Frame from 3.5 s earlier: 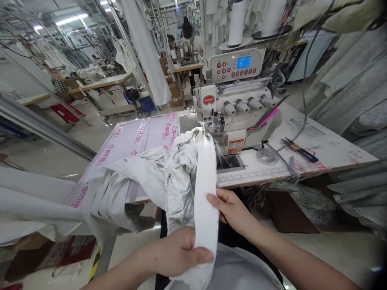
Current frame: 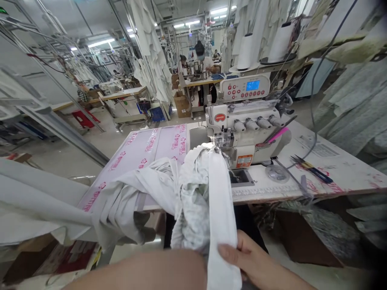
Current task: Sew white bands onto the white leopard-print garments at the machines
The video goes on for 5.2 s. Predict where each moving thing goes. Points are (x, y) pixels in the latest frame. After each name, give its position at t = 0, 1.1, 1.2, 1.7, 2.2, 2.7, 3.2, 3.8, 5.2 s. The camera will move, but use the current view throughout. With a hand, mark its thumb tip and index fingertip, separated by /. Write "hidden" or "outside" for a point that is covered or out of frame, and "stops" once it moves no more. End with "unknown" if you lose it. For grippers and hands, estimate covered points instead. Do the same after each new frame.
white leopard-print garment with waistband: (187, 197) (174, 184) (182, 187) (181, 175) (181, 169) (184, 189) (182, 179) (184, 168) (172, 177)
left hand: outside (199, 178)/(193, 170) (192, 174)/(191, 176) (181, 146)/(175, 154) (215, 215)/(204, 220) (206, 188)/(199, 178) (186, 161)/(178, 171) (219, 200)/(211, 211) (200, 150)/(203, 153)
right hand: (221, 252)/(222, 270) (212, 235)/(223, 260) (213, 236)/(225, 260) (215, 194)/(224, 211) (215, 174)/(219, 186) (215, 232)/(224, 260) (217, 200)/(225, 222) (213, 174)/(215, 187) (282, 171)/(276, 166)

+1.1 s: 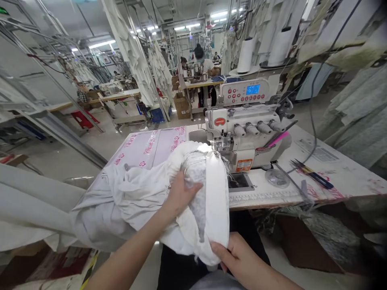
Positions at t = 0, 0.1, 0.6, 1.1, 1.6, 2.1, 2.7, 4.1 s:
white leopard-print garment with waistband: (172, 189) (181, 193) (179, 180) (179, 174) (182, 194) (180, 185) (182, 173) (170, 181)
left hand: (198, 183)/(191, 174) (191, 178)/(190, 180) (180, 150)/(174, 158) (214, 223)/(203, 228) (205, 193)/(198, 182) (184, 166)/(176, 176) (218, 207)/(210, 218) (199, 154)/(203, 157)
right hand: (211, 244)/(222, 270) (211, 245)/(224, 271) (214, 200)/(223, 218) (215, 179)/(218, 192) (214, 241)/(223, 270) (216, 207)/(224, 230) (212, 179)/(214, 192) (281, 176)/(276, 171)

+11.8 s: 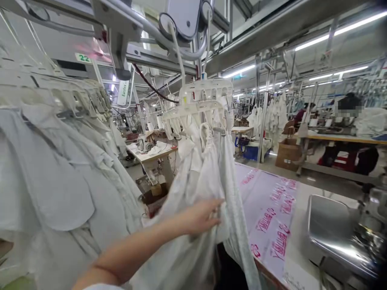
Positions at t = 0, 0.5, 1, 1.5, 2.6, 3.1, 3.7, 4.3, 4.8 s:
white leopard-print garment with waistband: (193, 201) (209, 198) (232, 193) (300, 268) outside (279, 244) (264, 208) (264, 202) (291, 224)

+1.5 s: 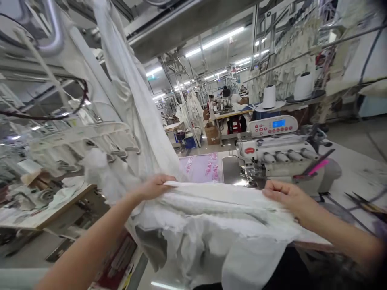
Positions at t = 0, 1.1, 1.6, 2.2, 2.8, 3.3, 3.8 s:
white leopard-print garment with waistband: (215, 226) (222, 241) (206, 215) (193, 193) (190, 188) (213, 191) (219, 187)
left hand: (176, 183)/(176, 189) (219, 193)/(223, 194) unknown
right hand: (259, 191)/(269, 197) (243, 208)/(242, 211) unknown

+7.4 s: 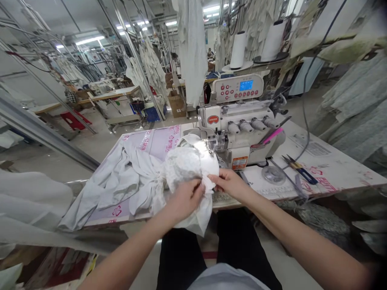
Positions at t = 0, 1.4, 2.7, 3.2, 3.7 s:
white leopard-print garment with waistband: (172, 177) (175, 199) (164, 178) (174, 202) (171, 191)
left hand: (201, 179)/(203, 182) (204, 225)/(206, 229) (196, 169)/(197, 173) outside (187, 182)/(187, 176)
right hand: (208, 175)/(212, 181) (215, 270)/(213, 278) (209, 175)/(211, 181) (208, 241)/(215, 259) (208, 240)/(222, 260)

